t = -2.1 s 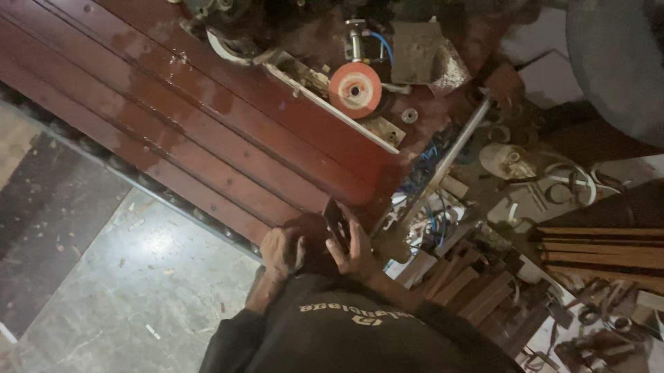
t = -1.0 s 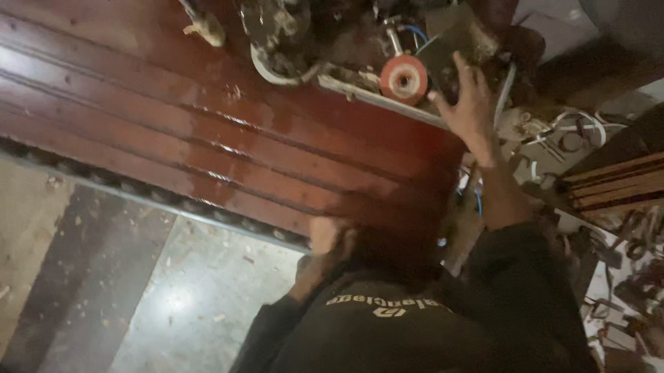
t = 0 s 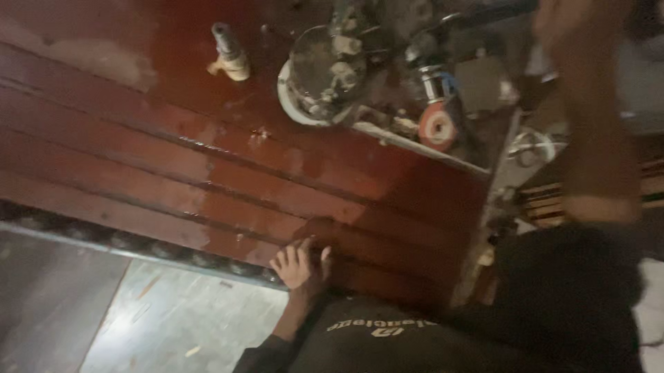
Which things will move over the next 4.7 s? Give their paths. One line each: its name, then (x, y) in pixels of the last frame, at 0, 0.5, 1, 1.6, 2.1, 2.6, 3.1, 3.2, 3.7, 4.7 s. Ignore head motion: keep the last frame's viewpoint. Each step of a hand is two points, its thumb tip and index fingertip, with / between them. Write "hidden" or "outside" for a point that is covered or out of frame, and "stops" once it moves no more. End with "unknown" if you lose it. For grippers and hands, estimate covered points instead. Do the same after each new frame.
metal scraper with green handle: hidden (355, 181) (332, 192) (297, 126) (299, 178) (283, 153) (253, 136) (249, 139) (318, 192) (297, 242)
left hand: (327, 246)/(311, 236) (321, 244)/(310, 238) (203, 210)/(173, 206) (209, 218)/(183, 213) (208, 215)/(183, 214) (206, 213)/(184, 209) (207, 209)/(185, 206) (206, 206)/(183, 203) (200, 201)/(180, 197) (155, 261)/(150, 245)
right hand: (561, 13)/outside (385, 201)/(374, 181) (333, 200)/(325, 189) (304, 145)/(303, 134) (302, 174)/(292, 160) (304, 176)/(293, 162) (276, 157)/(268, 147) (265, 158)/(260, 148) (352, 206)/(333, 206) (297, 251)/(291, 240)

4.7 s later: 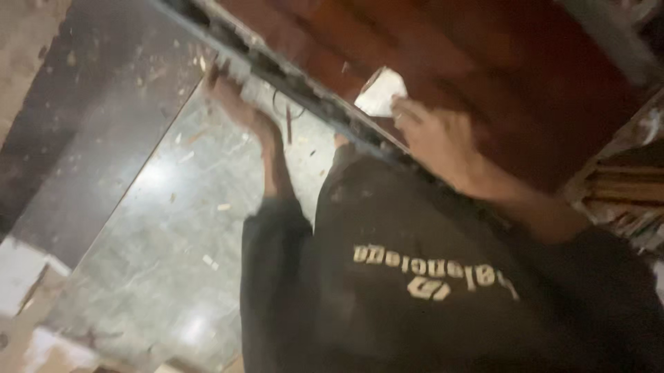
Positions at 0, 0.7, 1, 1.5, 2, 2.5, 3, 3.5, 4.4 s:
metal scraper with green handle: (391, 100) (362, 63) (351, 62) (336, 48) (399, 67) (428, 47) outside outside outside
left hand: (233, 75)/(229, 58) (261, 140)/(250, 139) (288, 137)/(282, 136) (288, 179)/(286, 183) (315, 109)/(318, 104) (419, 77)/(421, 69) outside outside outside
right hand: (388, 110)/(385, 95) (385, 93)/(381, 81) (382, 92)/(375, 83) (338, 58)/(333, 47) (400, 90)/(419, 64) (420, 93)/(457, 66) (390, 88)/(399, 56) (376, 88)/(371, 59) (374, 92)/(372, 77)

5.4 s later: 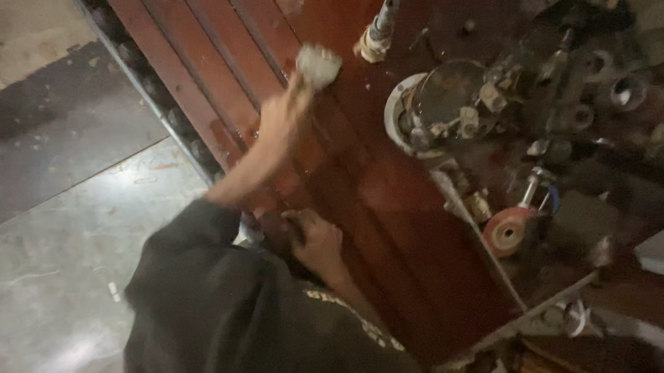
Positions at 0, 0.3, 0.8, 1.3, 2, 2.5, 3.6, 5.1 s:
metal scraper with green handle: (311, 79) (348, 120) (365, 106) (349, 88) (352, 125) (377, 88) hidden (358, 284)
left hand: (305, 75)/(306, 54) (336, 133)/(341, 107) (341, 113)/(359, 97) (331, 95)/(350, 89) (331, 130)/(355, 114) (354, 121)/(364, 106) outside (342, 296)/(353, 288)
right hand: (284, 223)/(286, 214) (284, 226)/(293, 219) (288, 228)/(287, 212) (282, 222)/(285, 211) (289, 225)/(286, 212) (294, 224)/(295, 204) (274, 226)/(277, 216) (338, 295)/(349, 271)

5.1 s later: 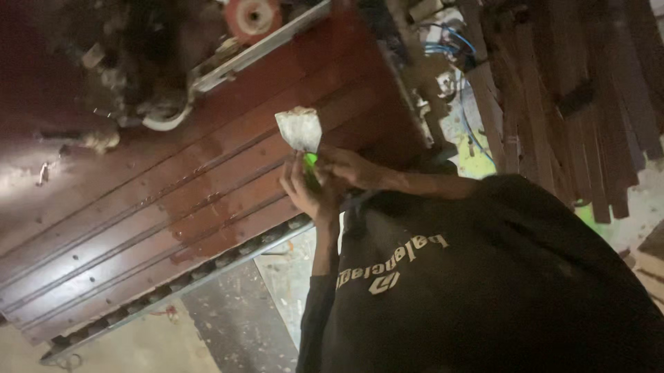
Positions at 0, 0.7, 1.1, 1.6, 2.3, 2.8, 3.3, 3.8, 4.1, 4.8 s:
metal scraper with green handle: (306, 147) (531, 86) (499, 62) (475, 17) (477, 11) (453, 73) (489, 112) (485, 183) (509, 222) (560, 279)
left hand: (322, 163)/(305, 153) (424, 132)/(415, 113) (406, 150)/(398, 132) outside (367, 151)/(352, 144) (369, 144)/(354, 139) (371, 137)/(356, 131) (344, 129)/(318, 127) (357, 129)/(328, 123) (571, 271)/(578, 269)
right hand: (326, 166)/(311, 152) (538, 98)/(521, 99) (503, 75)/(494, 79) (477, 37)/(470, 40) (492, 32)/(479, 18) (475, 97)/(461, 79) (492, 135)/(491, 120) (486, 191)/(477, 183) (514, 229)/(504, 223) (573, 291)/(558, 281)

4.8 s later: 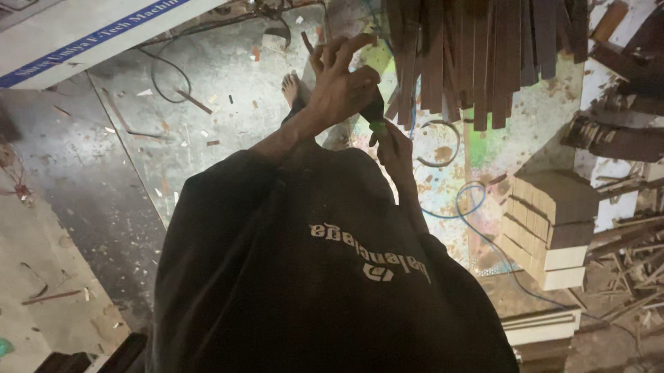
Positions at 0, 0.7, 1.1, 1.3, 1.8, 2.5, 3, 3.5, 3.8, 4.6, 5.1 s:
metal scraper with green handle: (375, 117) (373, 117) (405, 109) (431, 106) (398, 110) (397, 127) (371, 141) (352, 159) (351, 145) (339, 150) (333, 153)
left hand: (371, 90)/(374, 82) (360, 87)/(363, 81) (343, 89)/(343, 83) (313, 66)/(314, 59) (263, 47)/(268, 31) outside/(247, 6) unknown
right hand: (383, 130)/(374, 123) (381, 129)/(373, 119) (412, 121)/(396, 115) (433, 121)/(417, 117) (407, 125)/(394, 120) (401, 143)/(392, 140) (371, 153)/(366, 152) (351, 167)/(346, 167) (351, 157)/(347, 155) (331, 167)/(335, 166) (331, 170)/(335, 167)

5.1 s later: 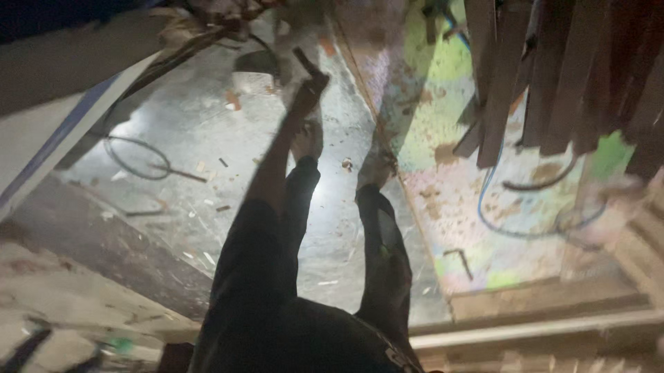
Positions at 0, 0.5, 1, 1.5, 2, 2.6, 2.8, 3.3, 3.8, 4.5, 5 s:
metal scraper with green handle: (387, 240) (281, 330) hidden hidden hidden hidden hidden hidden hidden outside hidden
left hand: (334, 82)/(325, 84) (247, 248)/(238, 237) (145, 359)/(151, 338) outside/(181, 367) outside (197, 350)/(199, 333) (255, 365)/(269, 335) outside/(290, 362) (244, 350)/(252, 322) (191, 349)/(191, 326) (135, 331)/(138, 315)
right hand: (391, 287)/(395, 271) (366, 259)/(365, 234) unknown

